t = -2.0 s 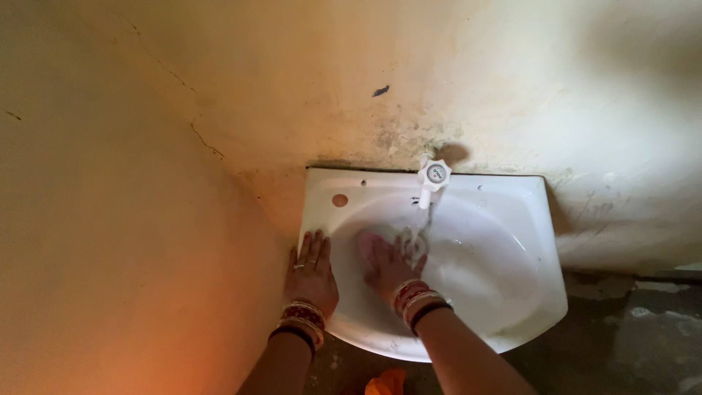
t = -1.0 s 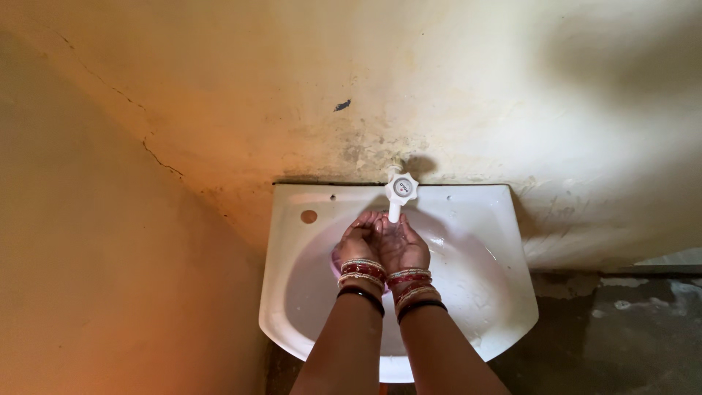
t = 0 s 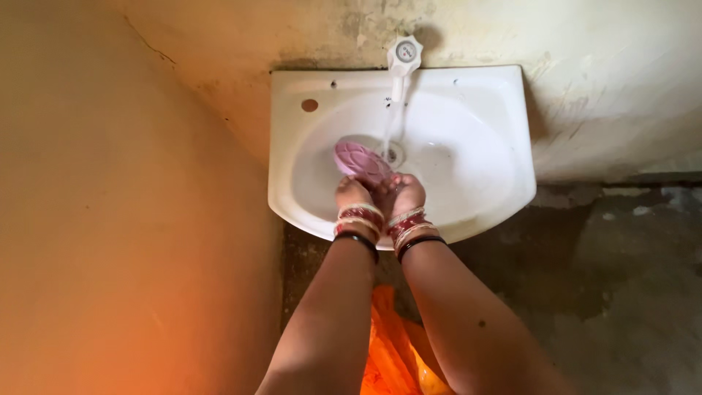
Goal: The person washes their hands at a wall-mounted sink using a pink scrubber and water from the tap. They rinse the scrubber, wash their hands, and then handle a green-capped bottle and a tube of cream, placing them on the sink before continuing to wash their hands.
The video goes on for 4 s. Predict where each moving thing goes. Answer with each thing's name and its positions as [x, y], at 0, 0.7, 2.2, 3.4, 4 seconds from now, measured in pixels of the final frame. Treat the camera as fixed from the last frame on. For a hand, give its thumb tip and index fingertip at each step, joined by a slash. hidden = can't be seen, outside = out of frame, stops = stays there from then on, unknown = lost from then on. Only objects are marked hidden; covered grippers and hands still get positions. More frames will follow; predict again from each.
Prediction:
left hand: [355, 181]/[366, 176] [493, 246]/[476, 224] [365, 144]/[368, 135] [359, 235]/[342, 218] [375, 229]/[379, 214]
right hand: [392, 171]/[384, 175] [490, 201]/[492, 170] [396, 140]/[392, 125] [398, 244]/[398, 226] [380, 166]/[375, 163]

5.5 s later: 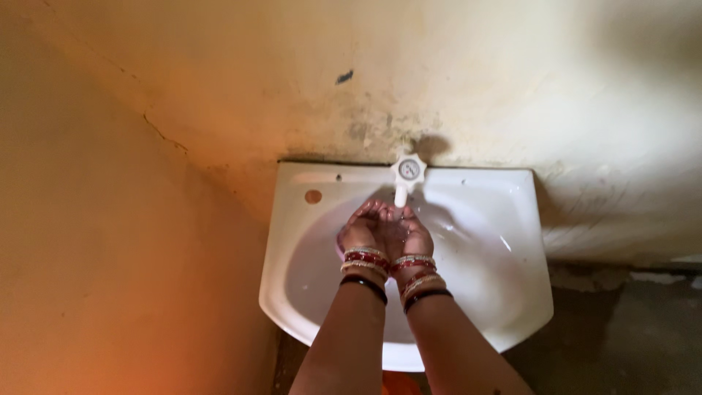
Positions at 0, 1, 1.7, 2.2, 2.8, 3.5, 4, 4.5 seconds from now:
pink oval scrub brush: [359, 252] [359, 252] [359, 252] [372, 256] [403, 232] [404, 231] [399, 213] [389, 224]
left hand: [368, 218]/[371, 206] [297, 255]/[295, 204] [287, 263]/[294, 216] [349, 279]/[384, 243] [406, 212]/[394, 206] [403, 200]/[395, 204] [427, 207]/[391, 187] [402, 249]/[387, 208]
right hand: [402, 217]/[403, 209] [463, 238]/[456, 192] [480, 261]/[503, 222] [385, 184]/[403, 157] [389, 181]/[403, 153] [400, 185]/[398, 158] [398, 183]/[402, 158] [411, 181]/[395, 166]

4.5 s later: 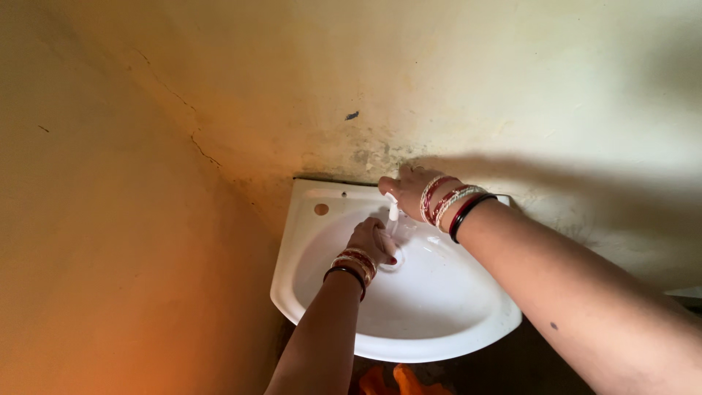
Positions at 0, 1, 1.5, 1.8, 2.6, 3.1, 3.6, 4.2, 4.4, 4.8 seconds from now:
pink oval scrub brush: [385, 244] [383, 257] [378, 258] [383, 261] hidden hidden [369, 269] stops
left hand: [395, 264]/[383, 229] [387, 277]/[372, 257] [367, 271]/[363, 260] [396, 228]/[395, 232] [369, 228]/[377, 228] [358, 225]/[371, 224] [448, 268]/[458, 275] [364, 334]/[349, 335] [364, 335]/[362, 330] [344, 310]/[347, 305]
right hand: [399, 202]/[388, 190] [387, 200]/[398, 185] [387, 197]/[401, 181] [395, 201]/[395, 186] [418, 222]/[391, 218] [400, 225]/[378, 220] [464, 270]/[461, 275] [398, 344]/[394, 337] [451, 326]/[455, 323] [441, 330]/[433, 315]

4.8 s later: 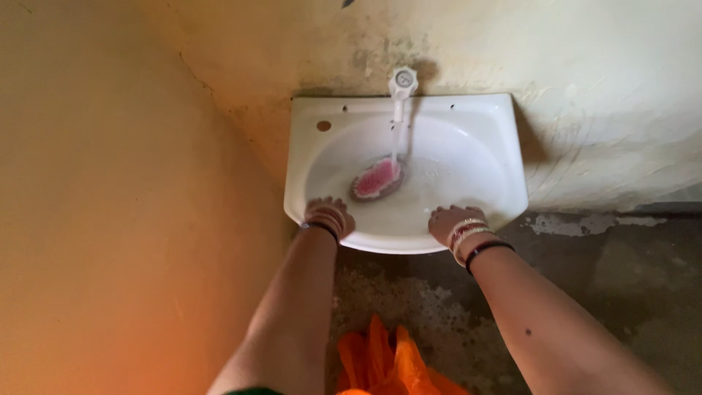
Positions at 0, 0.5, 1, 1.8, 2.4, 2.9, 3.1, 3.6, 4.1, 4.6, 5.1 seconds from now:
left hand: [349, 223]/[352, 221] [389, 133]/[389, 127] [364, 130]/[368, 120] [328, 207]/[302, 177] [395, 227]/[380, 238] [386, 151]/[384, 146] [373, 137]/[380, 123] [389, 141]/[391, 132] [496, 143]/[496, 117] [496, 224]/[508, 185] [395, 260]/[390, 223]
right hand: [444, 230]/[435, 219] [400, 134]/[394, 128] [392, 129]/[390, 113] [345, 236]/[341, 211] [460, 213]/[463, 205] [404, 151]/[397, 145] [399, 131]/[393, 119] [416, 141]/[417, 140] [500, 114]/[486, 119] [493, 186]/[480, 193] [391, 202]/[384, 203]

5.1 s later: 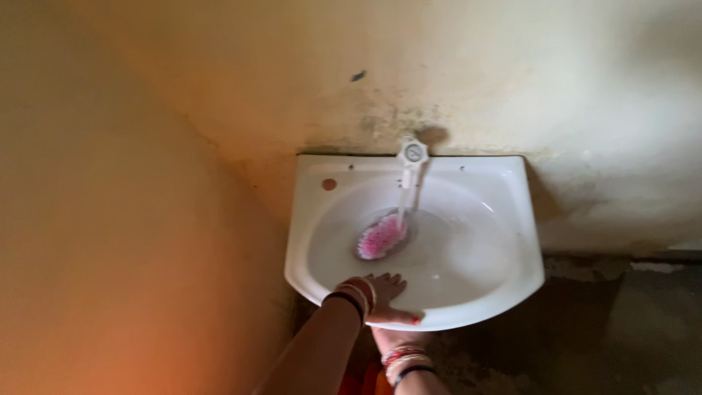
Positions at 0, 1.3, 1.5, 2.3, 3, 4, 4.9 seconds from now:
white star-shaped tap knob: [414, 153] [414, 153] [414, 153] [414, 153] [414, 153] [407, 137] [405, 164]
left hand: [413, 328]/[407, 281] [382, 186]/[391, 177] [356, 179]/[362, 176] [319, 262]/[313, 256] [403, 199]/[406, 206] [428, 131]/[418, 132] [417, 189]/[424, 183]
right hand: [409, 260]/[401, 259] [416, 180]/[410, 174] [377, 176]/[372, 170] [305, 246]/[284, 240] [407, 202]/[400, 199] [393, 256]/[399, 224] [384, 263]/[398, 212]

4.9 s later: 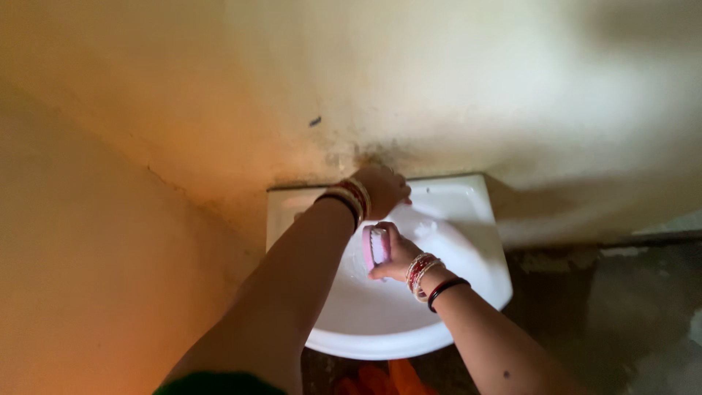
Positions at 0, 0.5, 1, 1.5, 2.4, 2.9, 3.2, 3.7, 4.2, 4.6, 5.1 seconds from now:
pink oval scrub brush: [376, 248] [427, 254] [410, 226] [410, 223] [399, 227] [311, 303] outside outside outside outside outside
white star-shaped tap knob: [380, 187] [393, 178] [393, 178] [393, 178] [393, 178] [393, 178] hidden hidden hidden hidden hidden
left hand: [396, 204]/[402, 196] [427, 262]/[424, 218] [428, 221]/[401, 185] [429, 250]/[402, 189] [373, 205]/[361, 211] [279, 310]/[288, 301] outside outside outside outside outside
right hand: [372, 280]/[381, 226] [405, 275]/[413, 229] [409, 252]/[415, 199] [421, 231]/[409, 201] [426, 211]/[419, 197] [338, 252]/[337, 245] outside outside outside outside outside

